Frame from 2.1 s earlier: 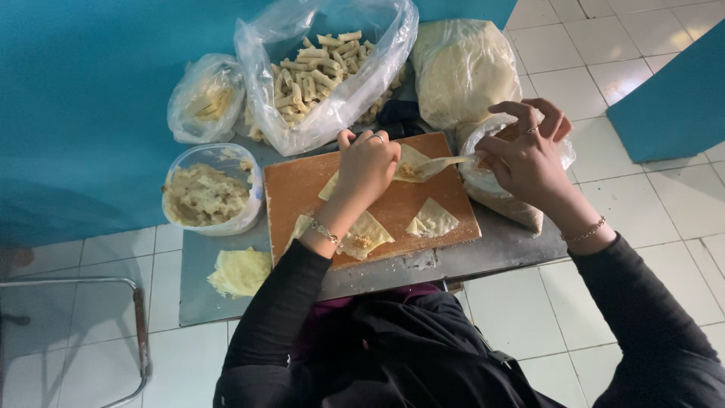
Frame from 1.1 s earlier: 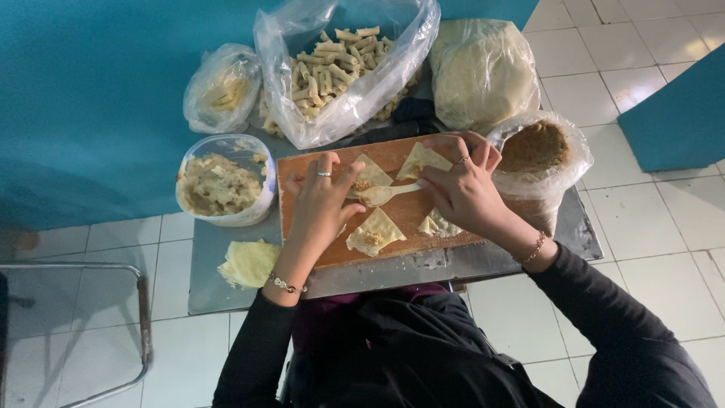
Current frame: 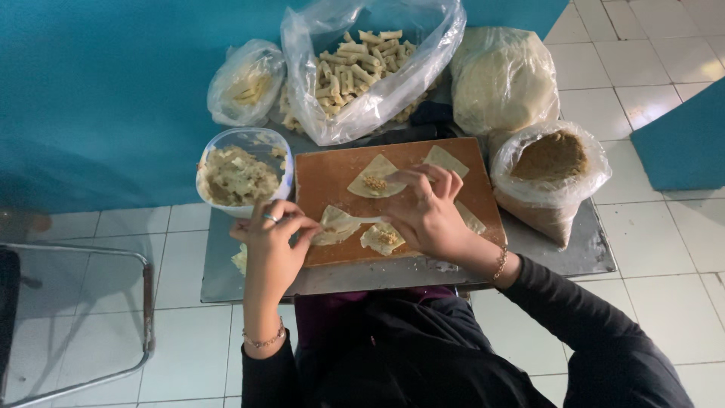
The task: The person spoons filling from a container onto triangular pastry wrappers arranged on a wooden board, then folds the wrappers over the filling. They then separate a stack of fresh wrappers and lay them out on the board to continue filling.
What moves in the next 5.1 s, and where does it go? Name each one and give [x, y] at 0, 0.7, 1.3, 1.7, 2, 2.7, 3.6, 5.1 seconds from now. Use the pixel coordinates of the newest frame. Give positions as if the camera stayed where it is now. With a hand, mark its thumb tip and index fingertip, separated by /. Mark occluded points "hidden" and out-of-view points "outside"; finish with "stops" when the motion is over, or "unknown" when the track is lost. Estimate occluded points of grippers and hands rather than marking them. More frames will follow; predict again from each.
cream plastic spoon: [360, 220] [371, 210] [553, 167] [570, 159] [542, 165] [358, 204] [361, 202] [494, 225]
left hand: [320, 230]/[314, 231] [324, 231]/[323, 231] [315, 226]/[318, 220] [317, 228]/[322, 223] [318, 230]/[325, 223] [298, 238]/[323, 225] [307, 236]/[332, 219] [431, 251]/[438, 239]
right hand: [387, 222]/[388, 214] [406, 219]/[404, 218] [568, 168]/[568, 170] [621, 161]/[618, 171] [595, 167]/[591, 175] [385, 194]/[385, 190] [386, 193]/[388, 192] [548, 235]/[538, 243]

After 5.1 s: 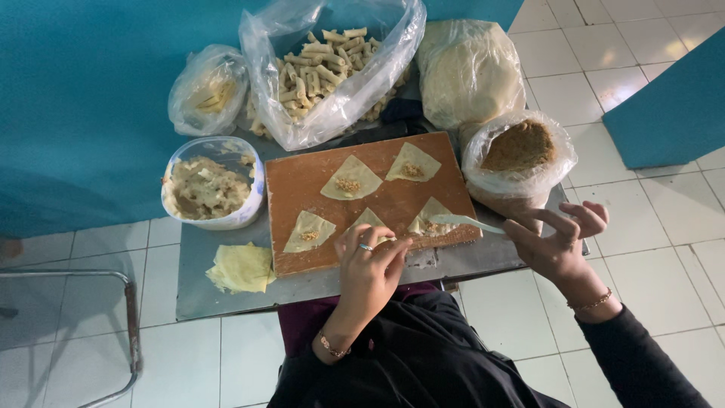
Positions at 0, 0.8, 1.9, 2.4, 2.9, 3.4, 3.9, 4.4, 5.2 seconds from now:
cream plastic spoon: [466, 221] [469, 219] [485, 165] stops
left hand: [404, 253]/[409, 240] [409, 254]/[404, 250] [341, 247]/[329, 240] [341, 248]/[336, 242] [356, 245]/[351, 237] [367, 249]/[361, 231] [364, 253]/[364, 238] [359, 258]/[359, 238] [367, 231]/[358, 231]
right hand: [518, 226]/[509, 235] [513, 236]/[507, 236] [499, 169]/[501, 165] [391, 247]/[394, 235] [395, 238]/[387, 229] [377, 240]/[383, 210] [386, 249]/[376, 224] [380, 259]/[380, 217] [374, 242]/[378, 230]

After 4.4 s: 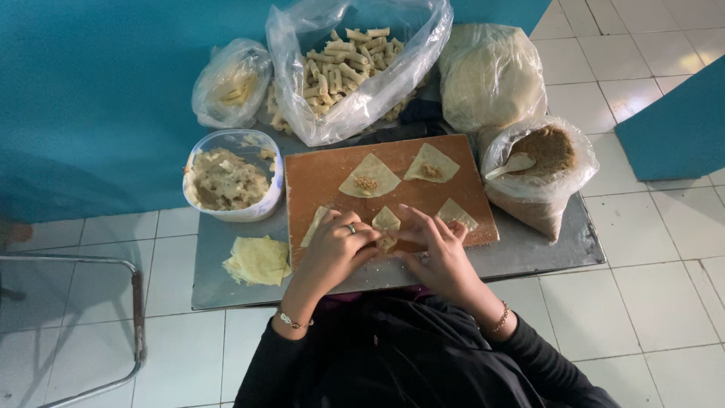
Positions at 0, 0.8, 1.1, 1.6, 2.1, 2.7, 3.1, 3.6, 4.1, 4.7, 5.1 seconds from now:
triangular pastry wrapper with filling: [386, 229] [386, 224] [388, 223] [385, 223] [384, 222] [387, 221] [386, 220] [386, 219] [384, 215] [382, 207] [381, 204]
left hand: [378, 255]/[378, 236] [386, 229]/[377, 229] [379, 233]/[380, 226] [376, 242]/[379, 230] [368, 241]/[369, 236] [380, 231]/[379, 226] [372, 234]/[376, 229] [383, 232]/[374, 229] [370, 229]/[374, 223] [369, 227]/[374, 206] [366, 230]/[374, 213]
right hand: [399, 257]/[401, 215] [393, 241]/[397, 229] [394, 242]/[392, 233] [393, 250]/[387, 235] [392, 241]/[388, 235] [395, 236]/[388, 232] [397, 239]/[388, 231] [391, 233]/[390, 223] [399, 228]/[390, 219] [403, 227]/[388, 206] [394, 223]/[388, 203]

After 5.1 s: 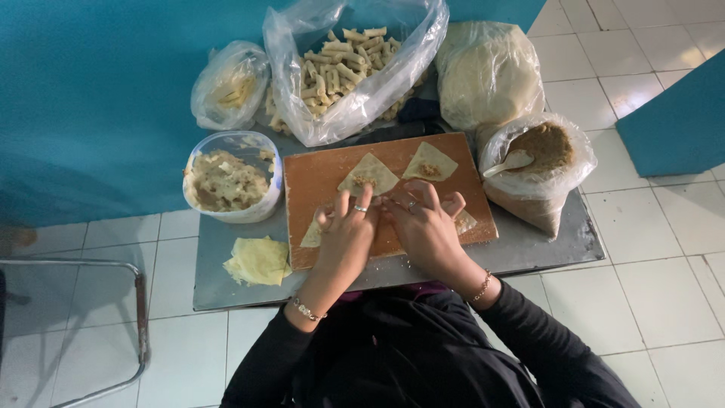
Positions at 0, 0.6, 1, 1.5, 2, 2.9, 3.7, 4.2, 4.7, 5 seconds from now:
triangular pastry wrapper with filling: [313, 233] [313, 233] [313, 233] [318, 230] [312, 232] [308, 229] [307, 225] stops
left hand: [364, 229]/[372, 212] [302, 244]/[287, 234] [312, 243]/[298, 238] [308, 240]/[304, 240] [312, 238]/[308, 227] [324, 239]/[324, 226] [323, 241]/[319, 232] [320, 229]/[313, 221] [322, 235]/[314, 228] [322, 235]/[315, 230]
right hand: [392, 222]/[386, 202] [363, 130]/[378, 139] [372, 179]/[372, 140] [344, 233]/[353, 219] [337, 232]/[343, 222] [340, 242]/[333, 216] [337, 226]/[330, 207] [331, 232]/[326, 221] [338, 231]/[320, 217] [351, 226]/[335, 201]

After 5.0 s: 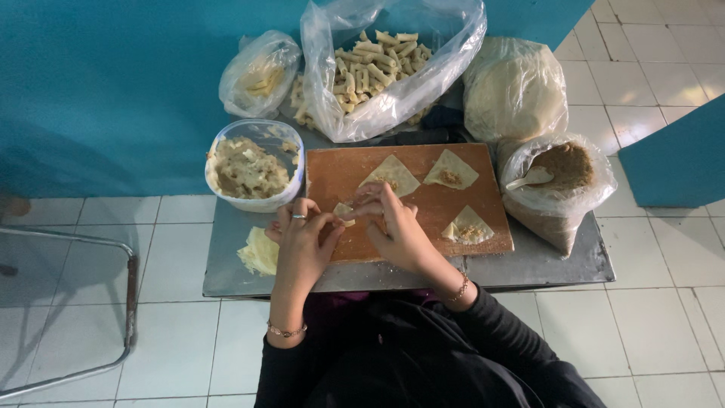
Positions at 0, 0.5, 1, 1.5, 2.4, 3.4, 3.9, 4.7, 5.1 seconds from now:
triangular pastry wrapper with filling: [344, 215] [343, 214] [345, 215] [344, 213] [344, 212] [346, 211] [345, 206] [339, 199] [339, 195]
left hand: [342, 232]/[336, 227] [343, 232]/[336, 226] [344, 231]/[334, 227] [341, 224]/[337, 222] [344, 225]/[338, 221] [341, 218]/[337, 216] [340, 219]/[336, 210] [328, 225]/[331, 193] [304, 229]/[308, 207]
right hand: [374, 226]/[360, 199] [378, 237]/[363, 200] [380, 244]/[359, 206] [349, 230]/[350, 223] [363, 221]/[352, 212] [358, 223]/[348, 211] [362, 222]/[350, 214] [356, 212]/[343, 196] [350, 200]/[346, 193]

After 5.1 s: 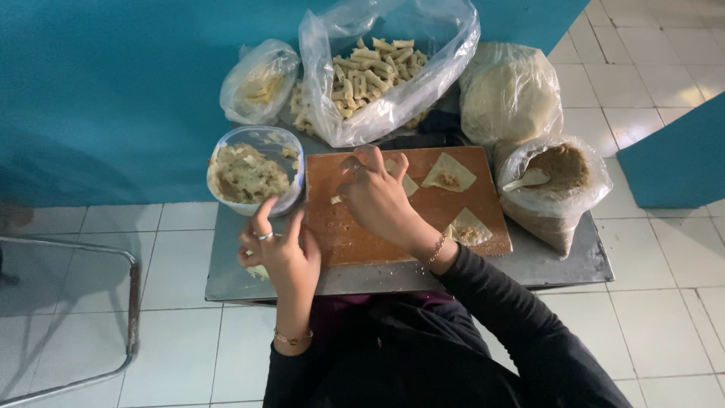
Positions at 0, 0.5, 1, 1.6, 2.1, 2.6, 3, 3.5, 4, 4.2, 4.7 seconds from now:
left hand: [304, 233]/[307, 211] [311, 228]/[317, 209] [415, 247]/[409, 239] [460, 242]/[455, 229] [478, 239]/[478, 226] [470, 239]/[472, 227] [477, 239]/[475, 226] [455, 237]/[471, 230] [462, 239]/[468, 229] [464, 238]/[467, 229] [477, 243]/[467, 225]
right hand: [349, 203]/[345, 197] [355, 157]/[355, 145] [467, 189]/[467, 173] [489, 239]/[498, 233] [487, 237]/[493, 223] [491, 245]/[497, 218] [491, 250]/[500, 214] [480, 249]/[493, 216] [479, 252]/[485, 228] [482, 252]/[487, 223] [483, 233]/[481, 224]

